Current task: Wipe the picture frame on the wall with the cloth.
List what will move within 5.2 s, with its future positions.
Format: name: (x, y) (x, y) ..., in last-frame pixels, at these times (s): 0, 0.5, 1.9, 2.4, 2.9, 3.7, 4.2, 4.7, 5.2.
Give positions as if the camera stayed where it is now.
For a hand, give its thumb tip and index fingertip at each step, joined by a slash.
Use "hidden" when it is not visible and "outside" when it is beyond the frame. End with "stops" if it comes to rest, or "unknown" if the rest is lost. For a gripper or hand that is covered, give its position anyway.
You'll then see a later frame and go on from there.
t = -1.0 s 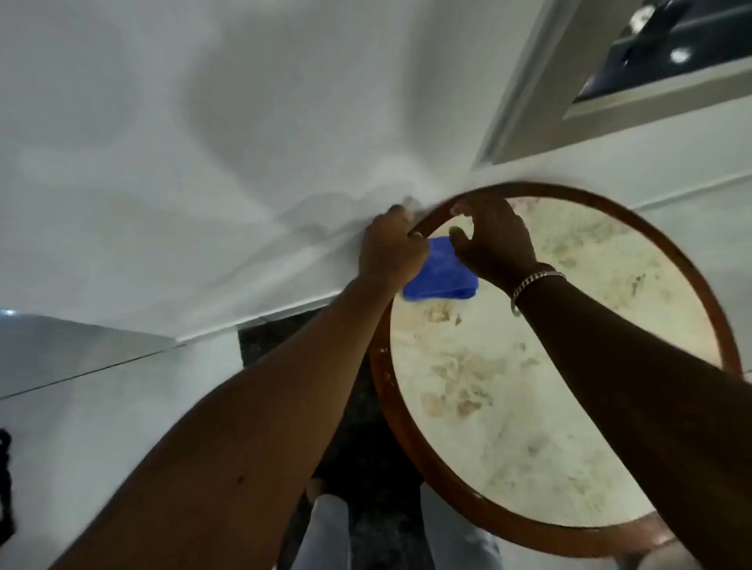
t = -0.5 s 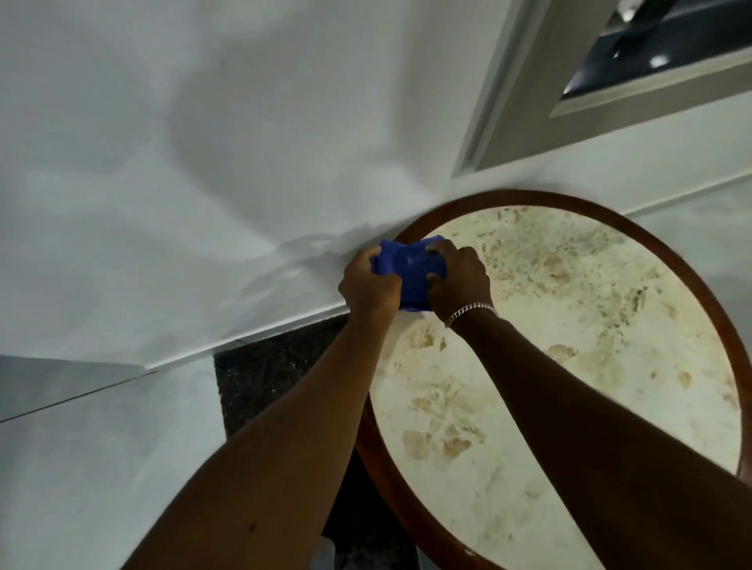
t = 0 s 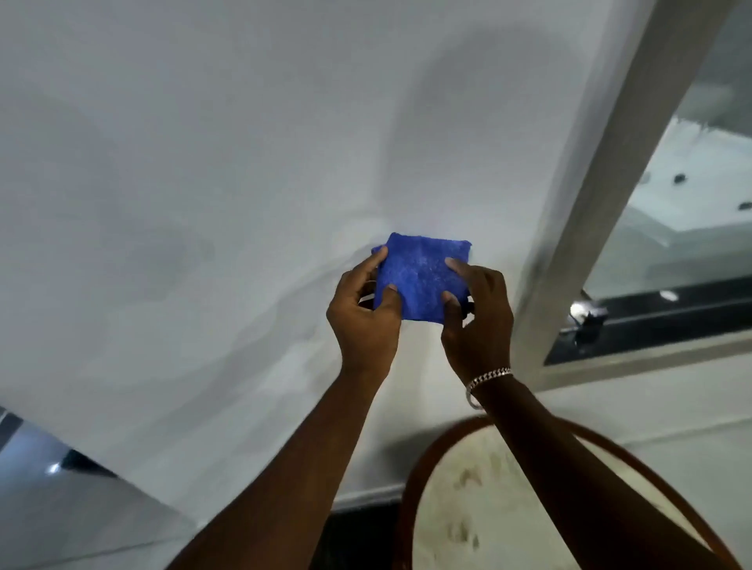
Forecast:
blue cloth: (422, 276) outside outside outside outside outside outside outside outside
left hand: (391, 287)/(378, 253) outside unknown
right hand: (449, 294)/(453, 266) outside outside outside outside outside outside outside outside

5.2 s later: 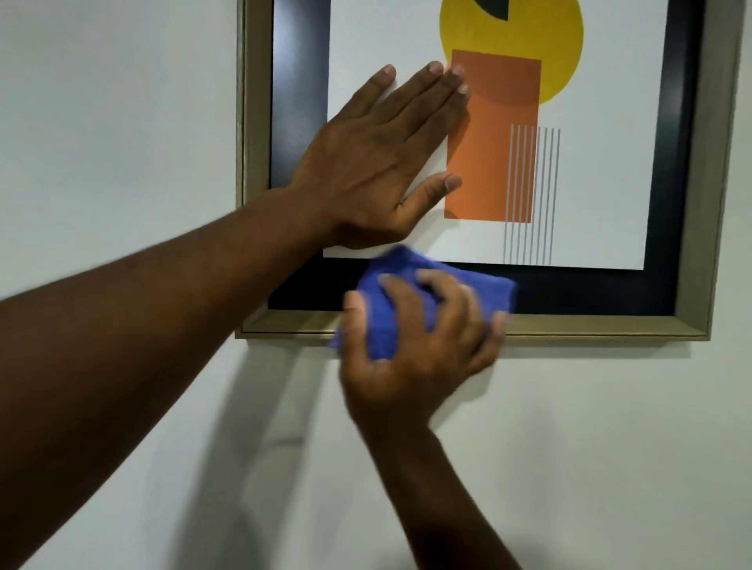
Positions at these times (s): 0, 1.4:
blue cloth: (421, 303) (616, 332)
left hand: (451, 174)/(459, 74) (572, 351)/(545, 319)
right hand: (369, 294)/(395, 282) (610, 363)/(675, 296)

